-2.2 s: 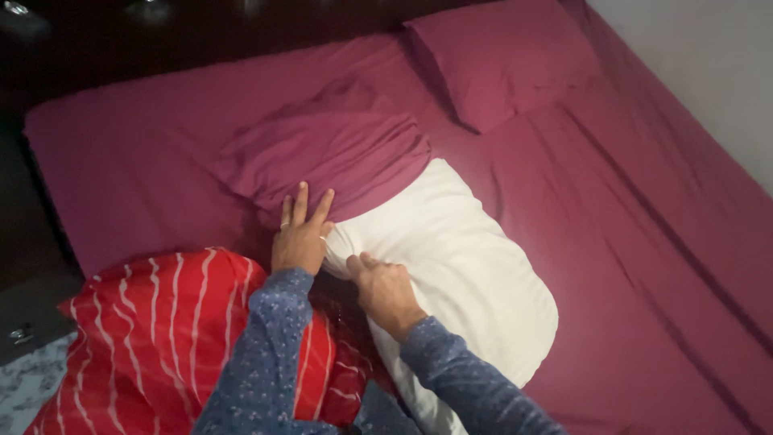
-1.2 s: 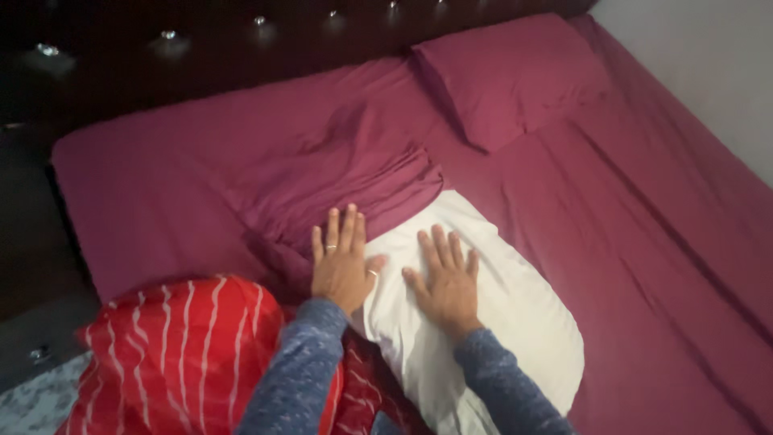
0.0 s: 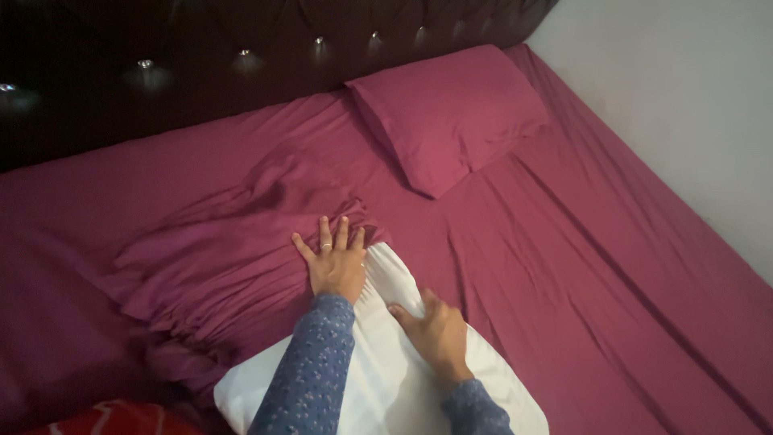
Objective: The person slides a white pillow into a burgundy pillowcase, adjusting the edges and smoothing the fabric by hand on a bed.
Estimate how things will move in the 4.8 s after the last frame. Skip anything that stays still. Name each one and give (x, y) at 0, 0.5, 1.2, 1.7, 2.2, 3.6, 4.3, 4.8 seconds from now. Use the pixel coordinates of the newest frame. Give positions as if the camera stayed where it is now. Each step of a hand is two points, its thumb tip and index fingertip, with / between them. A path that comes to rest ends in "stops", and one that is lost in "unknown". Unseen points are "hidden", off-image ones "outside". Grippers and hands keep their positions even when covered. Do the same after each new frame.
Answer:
white pillow: (380, 369) (368, 370) (379, 390) (379, 385) (376, 402) (362, 354) (357, 355) (348, 364)
burgundy pillowcase: (242, 263) (244, 264) (224, 258) (229, 247) (230, 249) (243, 260) (242, 265) (235, 273)
left hand: (358, 259)/(360, 230) (353, 256)/(345, 230) (265, 329)/(261, 283) (240, 335)/(197, 295) (229, 325)/(193, 290) (353, 288)/(349, 257) (350, 263)/(343, 236) (339, 283)/(333, 252)
right hand: (390, 306)/(415, 295) (387, 324)/(421, 297) outside/(254, 368) (236, 406)/(230, 364) outside/(241, 426) (362, 267)/(388, 253) (376, 291)/(393, 296) (368, 332)/(393, 299)

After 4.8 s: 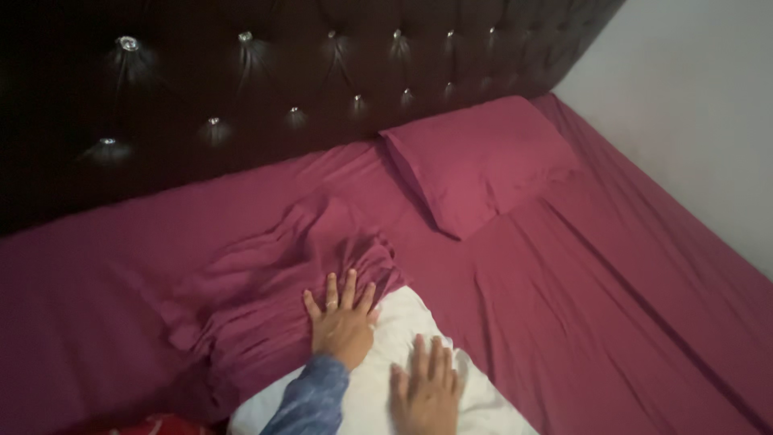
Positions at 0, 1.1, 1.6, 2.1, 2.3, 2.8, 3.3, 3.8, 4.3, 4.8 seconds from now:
white pillow: (380, 393) (420, 409) (409, 427) outside (383, 427) (398, 387) (387, 379) (382, 389) (411, 404) (413, 410)
burgundy pillowcase: (280, 302) (289, 271) (284, 273) (261, 285) (261, 301) (281, 293) (277, 281) (276, 286) (271, 269) (265, 268)
left hand: (373, 315)/(367, 285) (281, 339)/(254, 313) (274, 334)/(251, 308) (273, 362)/(240, 327) (331, 385)/(316, 336) (390, 320)/(391, 291) (377, 297)/(375, 272) (369, 310)/(364, 280) (301, 338)/(301, 303) (265, 331)/(251, 303)
right hand: (399, 363)/(423, 331) (248, 415)/(255, 371) outside/(273, 425) outside/(296, 379) (353, 348)/(386, 302) (393, 313)/(419, 302) (393, 317)/(422, 320) (400, 332)/(427, 309) outside/(293, 368) (272, 393)/(280, 384)

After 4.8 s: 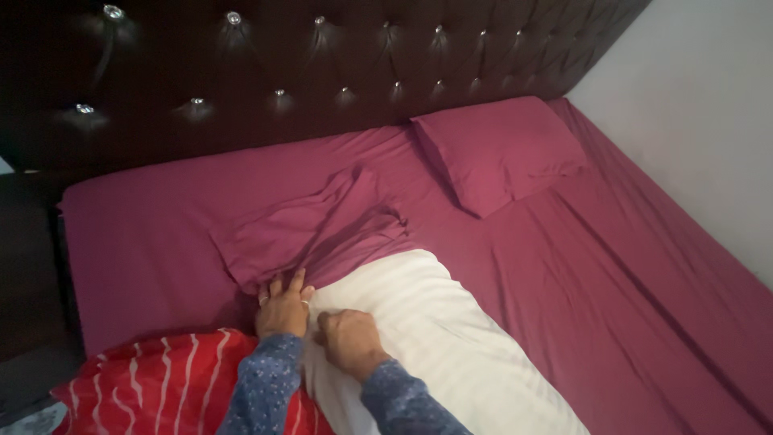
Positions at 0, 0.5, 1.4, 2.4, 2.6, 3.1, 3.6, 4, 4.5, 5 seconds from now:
white pillow: (441, 362) (433, 358) (420, 339) (413, 331) (414, 325) (416, 326) (448, 316) (466, 342) (603, 333) (668, 393)
left hand: (313, 290)/(301, 266) (291, 276)/(290, 279) (373, 294)/(379, 277) (354, 227)/(343, 238) (370, 220)/(364, 223) (375, 224)/(372, 242) (342, 274)/(337, 268) (378, 318)/(363, 296) (469, 298)/(454, 285) (525, 333)/(506, 306)
right hand: (321, 339)/(328, 333) (352, 332)/(360, 338) (443, 288)/(456, 279) (433, 294)/(456, 297) (433, 300)/(451, 293) (433, 305)/(448, 298) (495, 289)/(502, 291) (505, 339)/(515, 353) (640, 365)/(648, 386) (646, 382)/(690, 379)

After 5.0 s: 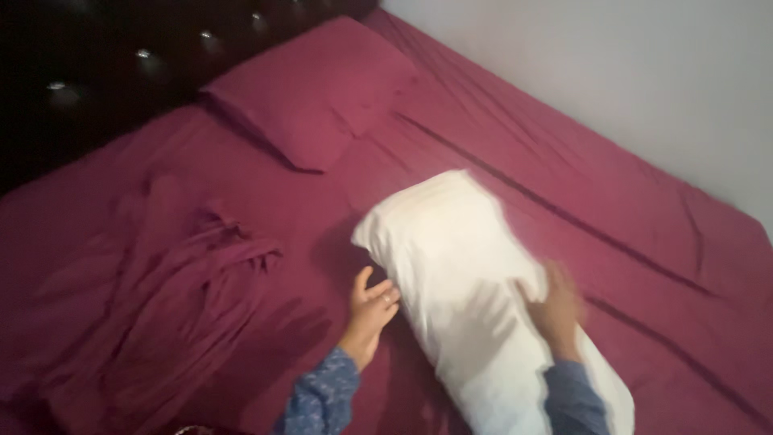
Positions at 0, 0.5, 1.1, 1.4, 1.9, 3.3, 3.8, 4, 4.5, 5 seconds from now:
white pillow: (493, 320) (464, 317) stops
burgundy pillowcase: (157, 302) (157, 302) (157, 290) (183, 269) (243, 276) (202, 242) (209, 274) (238, 259) (119, 282) outside
left hand: (392, 291)/(370, 269) (249, 341)/(233, 314) (185, 371)/(178, 366) (186, 350)/(155, 306) (120, 288)/(111, 260) outside (172, 380)/(135, 247) (163, 339)/(123, 295) outside outside
right hand: (513, 278)/(546, 256) (418, 312)/(460, 287) (194, 414)/(187, 338) (215, 346)/(211, 310) (280, 250)/(297, 200) (293, 215)/(268, 175) (133, 224)/(107, 211) (239, 179)/(195, 189) (92, 356)/(93, 285) outside

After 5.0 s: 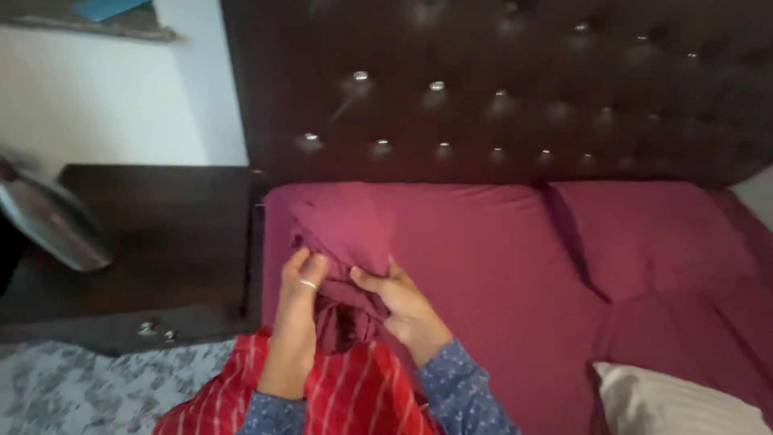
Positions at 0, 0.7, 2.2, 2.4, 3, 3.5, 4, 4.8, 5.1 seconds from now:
burgundy pillowcase: (342, 248) (214, 218) hidden hidden hidden hidden hidden hidden hidden
pillow in a burgundy case: (646, 237) (646, 237) (646, 237) (646, 237) (655, 251) (655, 250) (663, 268) (619, 345) (593, 362)
left hand: (301, 258)/(298, 244) (225, 263)/(184, 215) (525, 354)/(526, 308) (532, 372)/(532, 321) (510, 363)/(524, 309) (510, 364)/(526, 308) (507, 365)/(524, 306) (501, 391)/(487, 354) (484, 375)/(480, 371)
right hand: (352, 266)/(354, 244) (250, 241)/(266, 228) (597, 354)/(575, 340) (605, 360)/(584, 349) (619, 318)/(606, 317) (602, 319)/(591, 323) (615, 348)/(610, 356) outside outside

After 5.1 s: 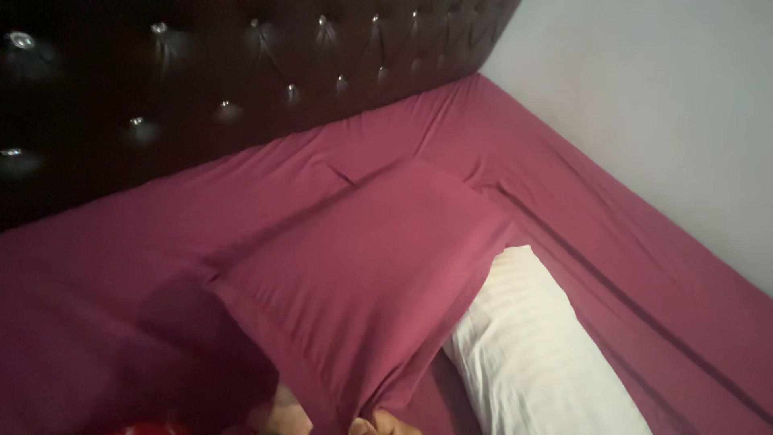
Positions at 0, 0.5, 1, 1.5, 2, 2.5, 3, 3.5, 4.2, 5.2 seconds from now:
pillow in a burgundy case: (368, 280) (372, 261) (370, 271) (371, 268) (377, 273) (373, 276) (374, 277) (354, 280) (353, 286) (364, 282)
left hand: (301, 343)/(306, 337) (286, 344)/(301, 341) (315, 358)/(327, 353) (332, 388)/(333, 361) (348, 403)/(344, 373) outside/(345, 386) (340, 418)/(338, 409) (312, 393)/(313, 379) (326, 398)/(331, 390) (296, 357)/(297, 355)
right hand: (363, 395)/(365, 412) (379, 347)/(373, 362) (355, 390)/(352, 349) (342, 391)/(349, 361) (350, 383)/(358, 373) (360, 381)/(361, 374) (354, 355)/(358, 350) (320, 407)/(326, 376) (317, 380)/(320, 360) (337, 397)/(333, 394)

